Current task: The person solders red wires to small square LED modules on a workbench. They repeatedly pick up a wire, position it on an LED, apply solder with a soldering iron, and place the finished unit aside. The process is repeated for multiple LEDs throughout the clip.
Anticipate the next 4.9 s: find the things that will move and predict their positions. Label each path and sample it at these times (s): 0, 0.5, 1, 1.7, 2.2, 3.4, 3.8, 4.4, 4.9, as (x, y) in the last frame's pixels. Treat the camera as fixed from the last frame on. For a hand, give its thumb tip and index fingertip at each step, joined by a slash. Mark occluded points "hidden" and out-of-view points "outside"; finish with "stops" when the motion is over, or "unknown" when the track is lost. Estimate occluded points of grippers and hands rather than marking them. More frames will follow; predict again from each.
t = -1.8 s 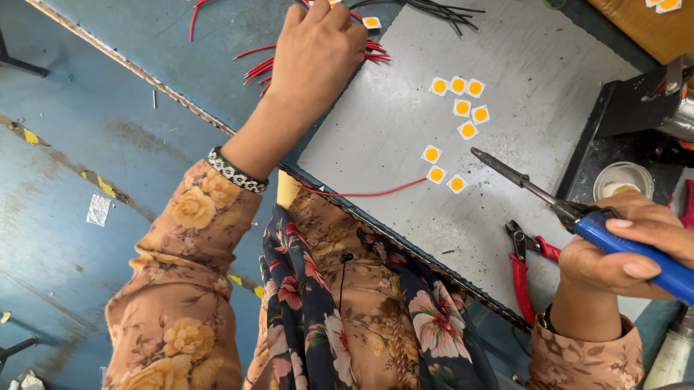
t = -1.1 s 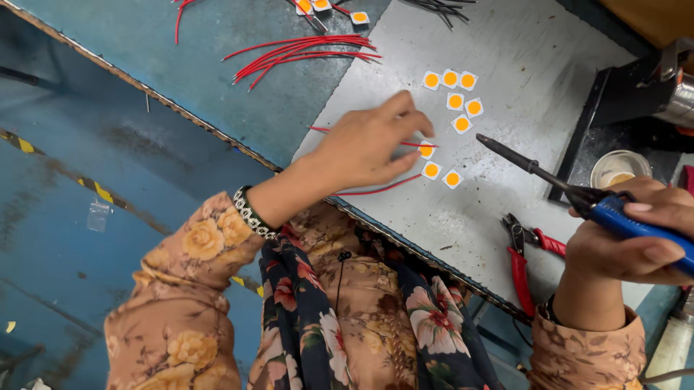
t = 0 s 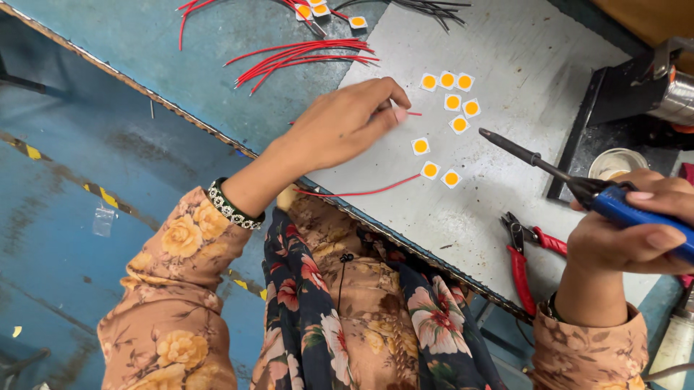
blue soldering iron: (599, 196) (596, 195) (589, 207) (574, 203) (542, 207) (518, 201) (511, 203) (512, 203) (496, 211)
red wire: (369, 109) (358, 105) (348, 112) (350, 117) (343, 127) (345, 129) (344, 132) stops
left hand: (401, 122)/(397, 105) (400, 136)/(401, 127) (410, 143)/(412, 138) (402, 150)/(408, 144) (402, 157)/(404, 152) (398, 159)/(407, 152) stops
right hand: (665, 225)/(643, 192) (673, 227)/(635, 191) (658, 238)/(640, 212) (639, 229)/(630, 205) (578, 227)/(592, 211) (531, 213)/(551, 188) (521, 208)/(534, 184) (520, 206)/(531, 185) (490, 220)/(508, 196)

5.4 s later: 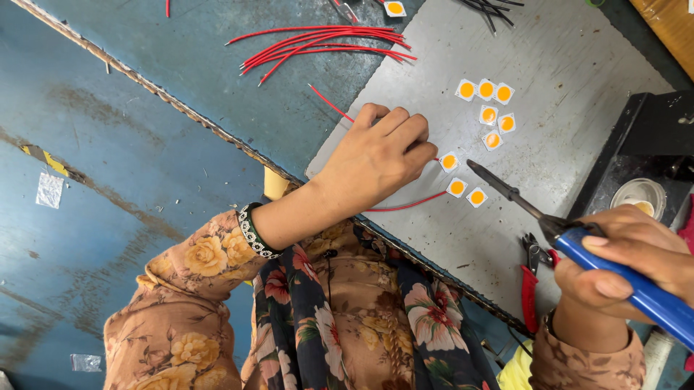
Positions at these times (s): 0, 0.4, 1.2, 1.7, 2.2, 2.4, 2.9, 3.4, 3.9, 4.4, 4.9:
blue soldering iron: (570, 238) (595, 239) (639, 241) outside (678, 235) (660, 225) (643, 225) (651, 245) (571, 257) (554, 247) (549, 248)
square LED module with red wire: (457, 187) (457, 187) (440, 173) (566, 56) (593, 38) stops
square LED module: (449, 161) (447, 161) (434, 162) (563, 35) (606, 15) stops
red wire: (371, 131) (369, 133) (370, 162) (468, 75) outside outside stops
left hand: (419, 160)/(424, 153) (423, 159)/(425, 154) (397, 159)/(395, 154) (511, 23)/(509, 15) outside outside (363, 32)/(361, 20) (431, 185)/(434, 176) (438, 192)/(439, 183) (435, 188)/(435, 181) (435, 187)/(433, 181)
right hand: (630, 277)/(672, 238) (653, 272)/(647, 239) outside/(683, 246) outside outside outside/(685, 240) outside/(681, 229) outside/(691, 249) (615, 289)/(606, 255) (591, 270)/(587, 244) (585, 268)/(579, 246)

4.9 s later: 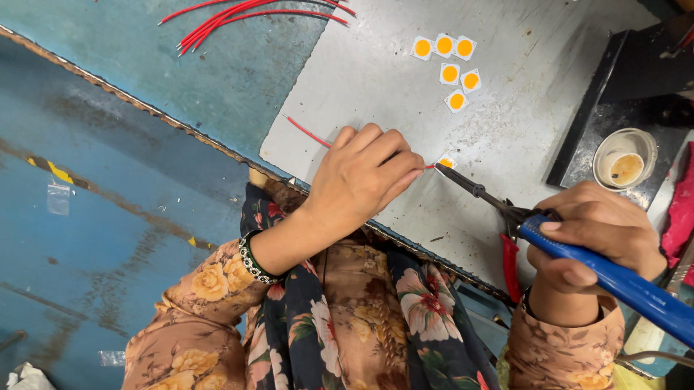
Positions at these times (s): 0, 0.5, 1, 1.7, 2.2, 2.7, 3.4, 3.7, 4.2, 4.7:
blue soldering iron: (540, 231) (530, 244) (532, 245) (526, 249) (550, 240) (608, 214) (597, 205) (604, 206) (622, 207) (597, 206)
square LED module: (446, 165) (446, 165) (446, 165) (446, 165) (442, 166) (449, 184) stops
red wire: (358, 158) (356, 156) (356, 159) (356, 159) (357, 159) (366, 177) (369, 168) stops
red wire: hidden hidden hidden hidden hidden hidden hidden outside (405, 75) (360, 107)
left hand: (417, 175)/(413, 168) (415, 174)/(412, 169) (414, 176)/(411, 168) (415, 175)/(408, 168) (415, 176)/(409, 168) (417, 188)/(416, 166) (307, 2)/outside outside (442, 107)/(457, 94) (422, 105)/(422, 95)
right hand: (577, 251)/(573, 226) (541, 263)/(543, 230) (554, 276)/(553, 234) (542, 276)/(546, 235) (583, 271)/(589, 236) (684, 260)/(647, 222) (660, 246)/(644, 205) (671, 248)/(648, 205) outside/(664, 213) (671, 249)/(648, 208)

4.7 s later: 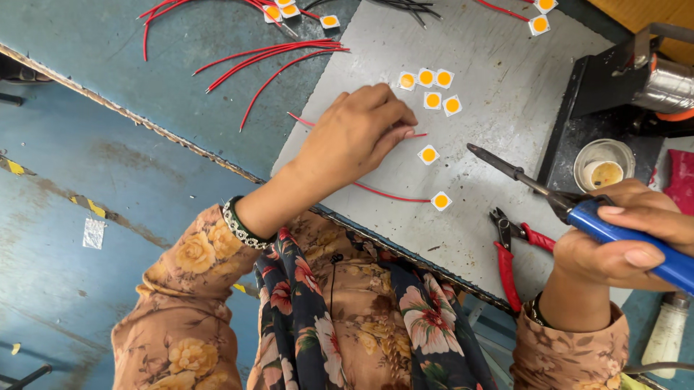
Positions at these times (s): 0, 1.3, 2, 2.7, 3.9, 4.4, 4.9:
blue soldering iron: (580, 212) (581, 205) (585, 200) (542, 185) (497, 193) (495, 194) (492, 196)
red wire: (356, 135) (342, 106) (361, 117) (343, 124) stops
left hand: (408, 132)/(407, 123) (396, 126)/(395, 117) (406, 129)/(401, 119) (405, 151)/(403, 144) (397, 147)/(394, 145) (392, 148)/(399, 144) (391, 147)/(398, 145)
right hand: (650, 246)/(632, 213) (636, 229)/(625, 203) (663, 229)/(636, 200) (594, 208)/(590, 183) (514, 209)/(521, 179) (514, 208)/(521, 179) (505, 201)/(514, 178)

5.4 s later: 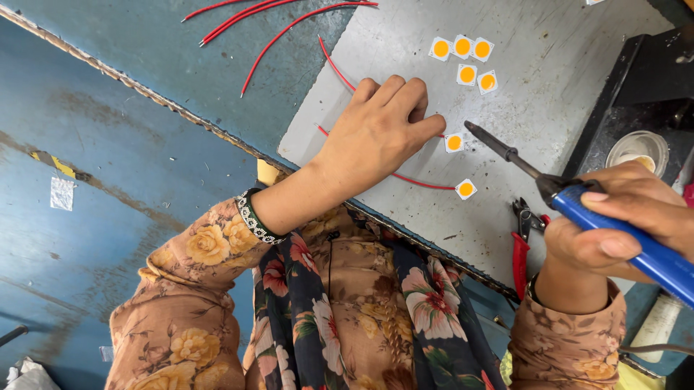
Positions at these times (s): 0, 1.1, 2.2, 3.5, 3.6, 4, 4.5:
blue soldering iron: (568, 198) (600, 193) outside outside outside outside (683, 166)
square LED module: (454, 142) (467, 161) stops
square LED module: (487, 82) (487, 82) (450, 110) (459, 125) (462, 127) (457, 132) (457, 132)
square LED module: (466, 75) (466, 75) hidden hidden hidden (434, 96) (431, 98)
red wire: (369, 105) (404, 177) stops
red wire: hidden hidden (401, 78) (413, 100) (419, 102) (391, 77) (367, 116)
left hand: (423, 132)/(430, 129) (341, 10)/outside (451, 107)/(459, 99) (449, 123)/(469, 119) (451, 126)/(473, 121) (430, 98)/(444, 89) (423, 141)/(428, 133)
right hand: (628, 232)/(622, 192) (667, 226)/(646, 195) outside outside outside outside/(687, 185) outside/(675, 183)

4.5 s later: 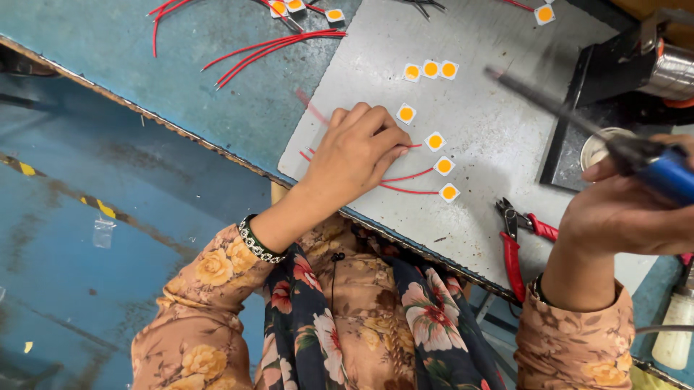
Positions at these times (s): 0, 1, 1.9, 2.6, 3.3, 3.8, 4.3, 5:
blue soldering iron: (638, 158) (515, 185) (502, 184) (500, 187) (536, 188) (550, 177) (564, 173) (565, 173)
square LED module: (435, 142) (435, 142) (435, 142) (435, 142) (435, 142) (426, 153) (423, 172) (423, 172)
red wire: (349, 134) (347, 122) (350, 127) (349, 128) (347, 129) (350, 133) (350, 165) (350, 165)
left hand: (400, 153)/(403, 145) (400, 144)/(405, 136) (398, 145)/(405, 134) (397, 145)/(405, 133) (398, 146)/(404, 133) (399, 157)/(404, 143) (301, 59)/(296, 42) (325, 57)/(333, 45)
right hand: outside/(637, 175) (532, 194)/(537, 172) (515, 196)/(532, 166) (518, 203)/(536, 171) (585, 210)/(583, 184) (599, 213)/(598, 179) (615, 205)/(603, 174) (617, 204)/(608, 171)

